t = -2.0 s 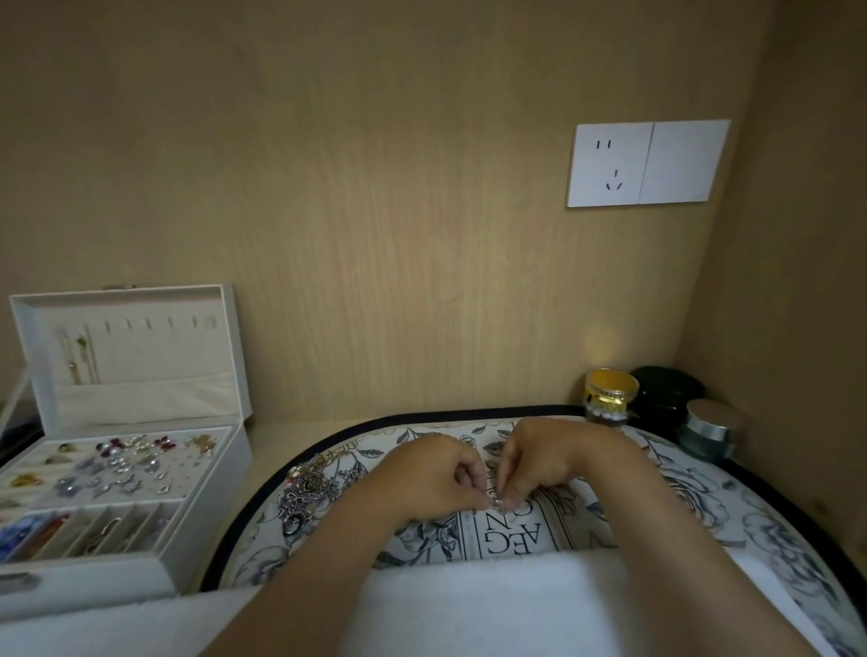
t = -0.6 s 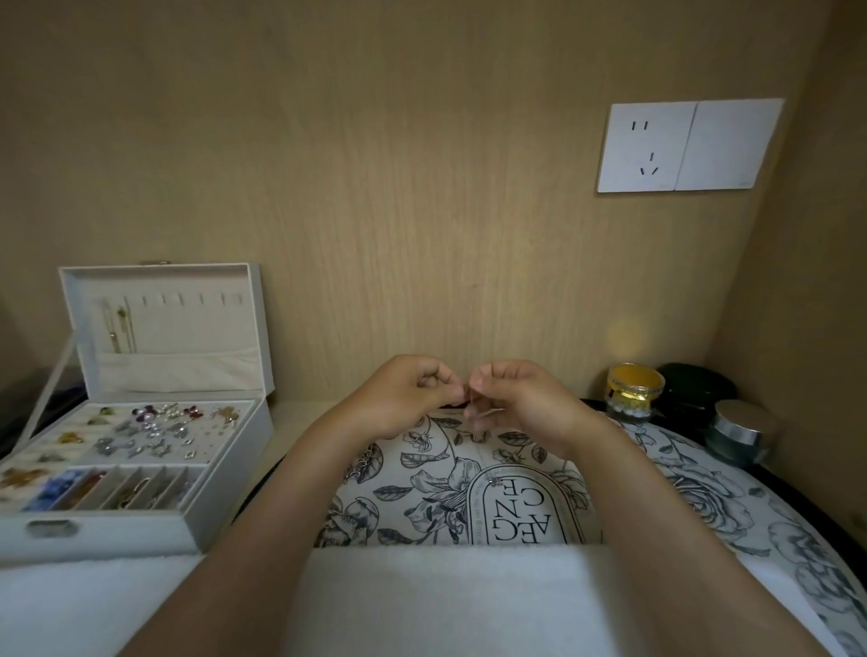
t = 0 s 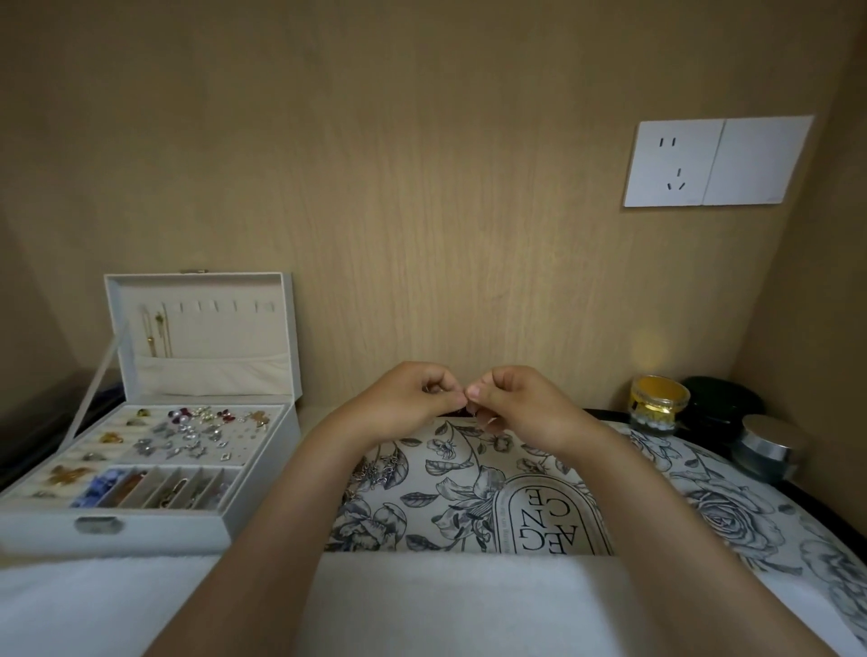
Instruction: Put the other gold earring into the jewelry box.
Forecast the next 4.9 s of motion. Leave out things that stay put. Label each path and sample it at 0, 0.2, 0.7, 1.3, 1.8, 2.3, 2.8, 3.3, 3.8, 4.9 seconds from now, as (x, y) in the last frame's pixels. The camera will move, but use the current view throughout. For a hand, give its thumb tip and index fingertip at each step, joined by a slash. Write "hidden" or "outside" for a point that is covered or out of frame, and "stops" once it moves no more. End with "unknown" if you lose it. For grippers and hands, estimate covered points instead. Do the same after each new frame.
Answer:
thin silver necklace: (474, 409) (442, 392) (325, 337) (172, 318) (192, 358) (170, 316) (177, 302) (164, 329) (192, 341) (178, 335)
left hand: (469, 393)/(467, 403) (432, 380)/(439, 397) (308, 326)/(318, 335) (160, 307)/(157, 317) (146, 340)/(151, 349) (135, 306)/(145, 313) (155, 297)/(153, 320) (151, 315)/(167, 325) (161, 358)/(177, 342) (166, 366)/(176, 350)
right hand: (467, 385)/(466, 403) (447, 378)/(435, 401) (336, 327)/(332, 341) (179, 312)/(185, 319) (158, 316)/(155, 330) (174, 306)/(183, 321) (189, 290)/(206, 303) (161, 346)/(162, 374) (228, 380)/(234, 402) (181, 356)/(182, 358)

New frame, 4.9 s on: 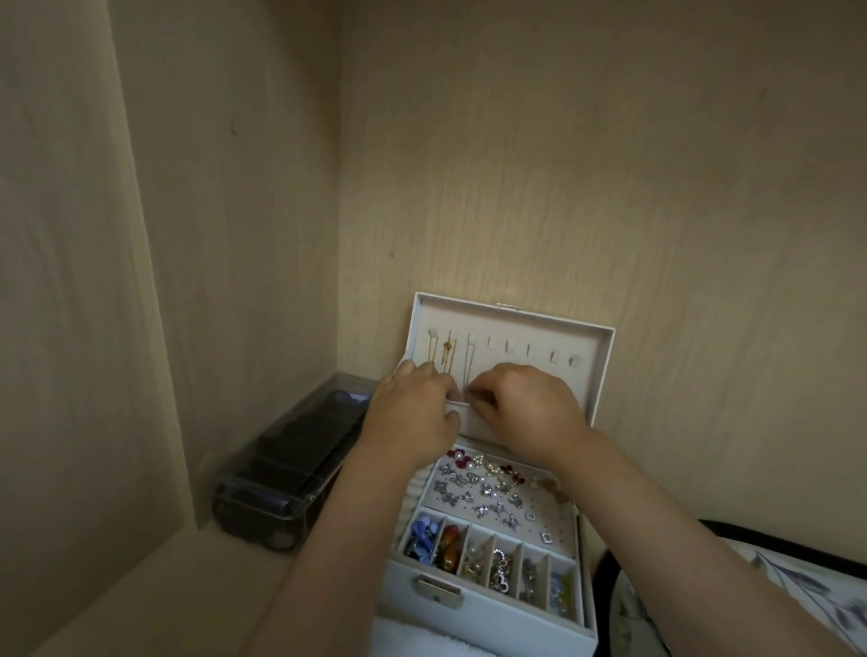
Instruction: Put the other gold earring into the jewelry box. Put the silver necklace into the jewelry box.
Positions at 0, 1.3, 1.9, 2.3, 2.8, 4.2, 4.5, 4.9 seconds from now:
tangled silver chain with heart pendant: (657, 599) (657, 599) (657, 599) (673, 596) (701, 624) (723, 597) (734, 580) (720, 571)
left hand: (459, 400)/(462, 383) (720, 513)/(714, 501) (696, 586)/(705, 567) (701, 616)/(694, 572) (710, 623)/(706, 579) (777, 612)/(768, 595) (785, 562)/(779, 584) (741, 527)/(760, 546)
right hand: (475, 394)/(466, 392) (734, 561)/(724, 556) (763, 606)/(754, 610) (725, 615)/(695, 576) (810, 633)/(759, 607) (801, 570)/(809, 535) (784, 539)/(782, 546) (794, 563)/(798, 564)

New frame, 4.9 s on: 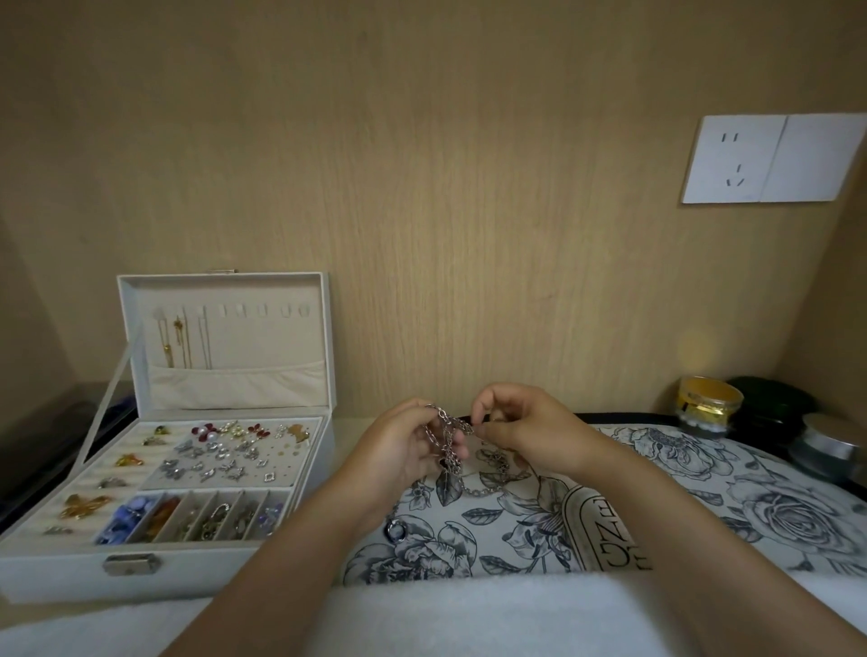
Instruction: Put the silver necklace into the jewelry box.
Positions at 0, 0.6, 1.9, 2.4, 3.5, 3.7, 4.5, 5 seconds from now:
tangled silver chain with heart pendant: (448, 454) (453, 471) (444, 452) (460, 460) (444, 478) (449, 477) (496, 475) (507, 479)
left hand: (433, 413)/(440, 423) (459, 435)/(445, 428) (447, 396)/(435, 422) (412, 381)/(415, 393) (439, 393)/(453, 408) (435, 385)/(438, 406) (425, 398)/(430, 417) (362, 400)/(377, 407)
right hand: (476, 428)/(472, 428) (461, 430)/(459, 437) (510, 381)/(515, 387) (488, 422)/(488, 405) (462, 430)/(438, 435) (460, 424)/(457, 441) (499, 416)/(500, 442) (492, 466)/(495, 470)

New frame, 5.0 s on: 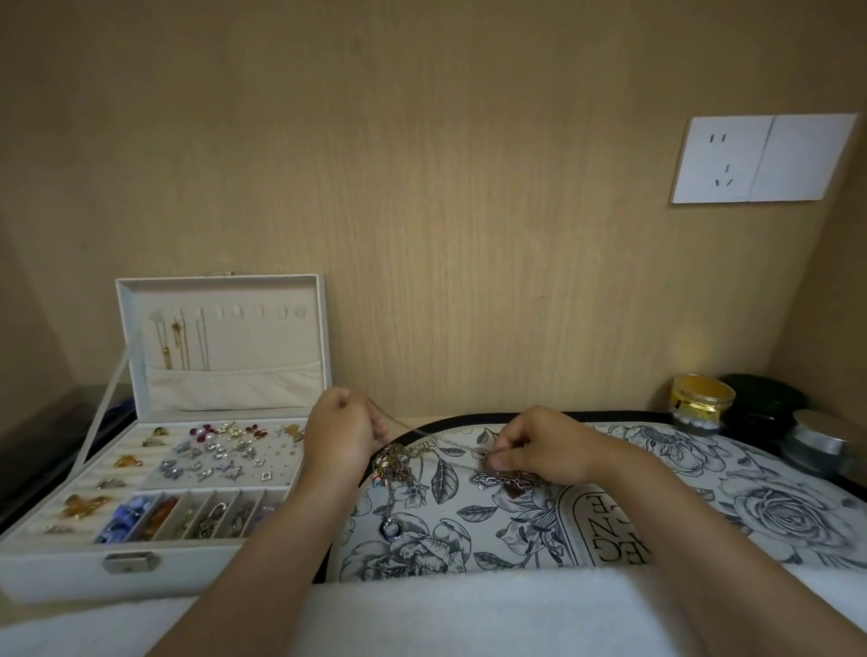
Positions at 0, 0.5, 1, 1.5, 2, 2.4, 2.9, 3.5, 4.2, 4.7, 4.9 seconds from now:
tangled silver chain with heart pendant: (501, 477) (500, 470) (496, 469) (497, 474) (498, 466) (463, 447) (477, 441) (489, 418) (489, 454) (485, 459) (480, 464)
left hand: (357, 400)/(372, 407) (491, 443)/(498, 408) (422, 419)/(415, 451) (466, 481)/(471, 465) (460, 434)/(460, 444) (456, 401)/(457, 410) (450, 409)/(444, 423) (465, 416)/(471, 442) (479, 432)/(482, 443) (460, 420)/(468, 451) (458, 418)/(462, 449)
right hand: (486, 464)/(489, 469) (481, 414)/(473, 429) (490, 448)/(476, 440) (495, 446)/(477, 445) (521, 442)/(532, 448) (454, 455)/(448, 456) (472, 415)/(476, 440) (485, 377)/(489, 409) (471, 409)/(472, 423) (479, 430)/(484, 433) (452, 442)/(466, 442)

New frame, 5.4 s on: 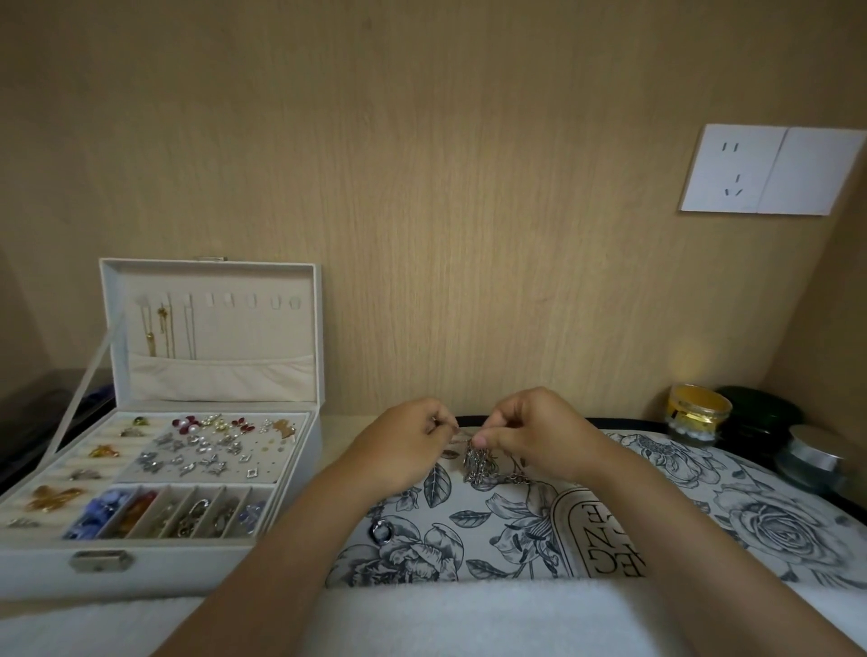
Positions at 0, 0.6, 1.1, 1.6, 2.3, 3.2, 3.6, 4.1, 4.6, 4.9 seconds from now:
tangled silver chain with heart pendant: (484, 463) (483, 428) (471, 433) (452, 458) (483, 440) (482, 433) (480, 423) (476, 416) (479, 455) (483, 457)
left hand: (453, 422)/(462, 432) (474, 437)/(482, 427) (444, 437)/(448, 412) (435, 460)/(466, 441) (456, 456)/(441, 465) (477, 439)/(486, 414) (463, 401)/(474, 423) (441, 375)/(435, 396) (423, 361)/(427, 377) (411, 371)/(416, 400)
right hand: (469, 439)/(479, 448) (482, 386)/(476, 417) (507, 376)/(533, 400) (460, 452)/(456, 447) (479, 410)/(479, 423) (479, 388)/(476, 417) (483, 389)/(484, 417) (479, 411)/(492, 417) (482, 432)/(475, 442) (496, 444)/(494, 446)

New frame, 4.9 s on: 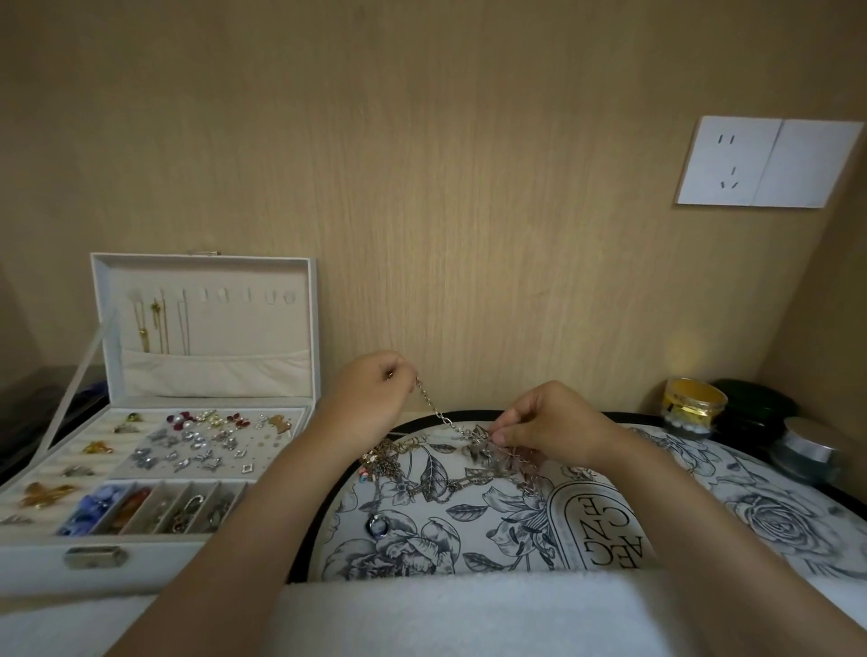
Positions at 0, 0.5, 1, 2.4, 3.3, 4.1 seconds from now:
tangled silver chain with heart pendant: (480, 451) (478, 450) (459, 413) (459, 437) (453, 427) (442, 433)
left hand: (407, 365)/(412, 394) (444, 422)/(462, 405) (430, 392)/(443, 407) (453, 415)/(458, 418) (457, 397)/(471, 396) (449, 386)/(457, 406)
right hand: (493, 438)/(491, 440) (476, 407)/(477, 422) (474, 419)/(482, 419) (472, 432)/(466, 433) (471, 393)/(471, 415) (459, 428)/(464, 409)

